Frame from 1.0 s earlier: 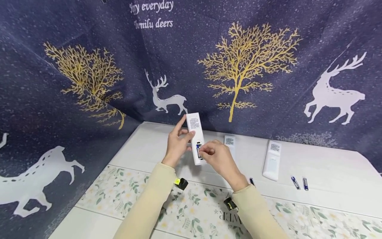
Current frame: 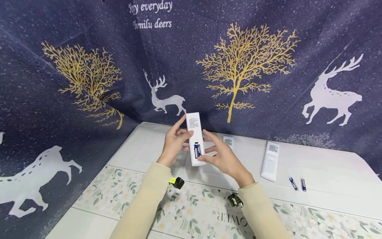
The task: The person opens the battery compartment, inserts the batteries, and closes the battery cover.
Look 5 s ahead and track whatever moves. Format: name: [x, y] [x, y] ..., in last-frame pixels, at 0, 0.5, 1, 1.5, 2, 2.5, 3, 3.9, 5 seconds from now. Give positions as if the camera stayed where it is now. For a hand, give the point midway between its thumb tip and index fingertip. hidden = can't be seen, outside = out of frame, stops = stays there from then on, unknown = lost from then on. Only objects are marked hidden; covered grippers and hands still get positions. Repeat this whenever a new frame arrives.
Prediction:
white battery cover: hidden hidden hidden hidden hidden hidden hidden [203, 158] [204, 140]
right hand: [201, 144] [201, 144] [201, 144] [201, 143] [206, 135] [202, 149] [202, 155] [203, 154] [204, 135]

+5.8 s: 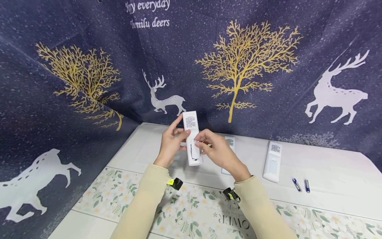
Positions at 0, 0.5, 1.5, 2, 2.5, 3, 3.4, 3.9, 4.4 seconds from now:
white battery cover: [195, 150] [195, 152] [195, 151] [195, 152] [196, 152] [196, 152] [196, 153] [195, 153] [193, 158]
left hand: [185, 122] [185, 122] [185, 122] [186, 122] [186, 122] [186, 122] [186, 123] [186, 124] [186, 131]
right hand: [195, 144] [194, 145] [197, 135] [197, 135] [197, 135] [197, 135] [197, 136] [196, 137] [196, 144]

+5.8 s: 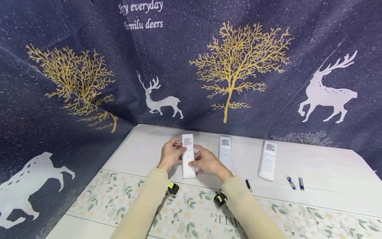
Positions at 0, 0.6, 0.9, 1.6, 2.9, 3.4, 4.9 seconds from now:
pale blue-white remote control: [225, 153] [225, 153] [225, 153] [225, 153] [225, 153] [233, 155] [232, 155]
left hand: [183, 144] [183, 147] [182, 147] [181, 147] [205, 137] [213, 136] [223, 147]
right hand: [190, 155] [189, 159] [188, 160] [188, 160] [217, 145] [228, 144] [235, 151]

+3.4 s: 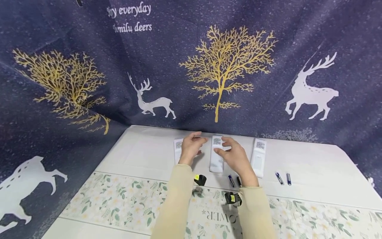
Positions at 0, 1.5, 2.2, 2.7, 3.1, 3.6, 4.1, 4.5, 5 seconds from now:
pale blue-white remote control: [217, 154] [218, 153] [219, 153] [219, 152] [218, 151] [217, 148] [214, 148] stops
left hand: [205, 136] [215, 146] [215, 145] [214, 139] [212, 136] [211, 133] [209, 132] stops
right hand: [219, 143] [226, 150] [223, 153] [222, 153] [220, 155] [218, 155] stops

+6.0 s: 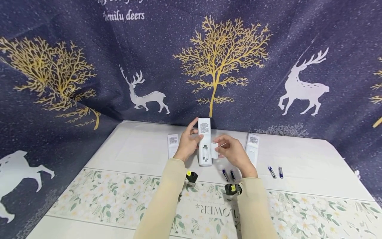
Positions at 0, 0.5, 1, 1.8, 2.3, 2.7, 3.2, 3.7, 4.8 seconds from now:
pale blue-white battery cover: [215, 151] [222, 155] [222, 156] [224, 157] stops
right hand: [215, 147] [222, 150] [223, 153] [224, 153] [223, 147] [219, 151] [222, 161] [223, 173] [223, 179]

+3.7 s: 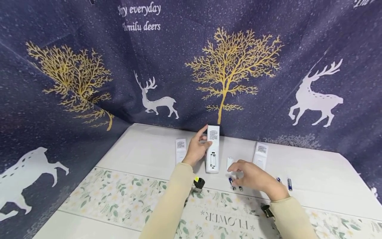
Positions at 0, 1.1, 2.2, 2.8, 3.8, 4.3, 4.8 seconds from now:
blue battery: [232, 183] [231, 181] [230, 164] [223, 155] [213, 162] stops
right hand: [230, 179] [230, 185] [228, 162] [222, 154] [212, 157] [214, 154] [219, 145]

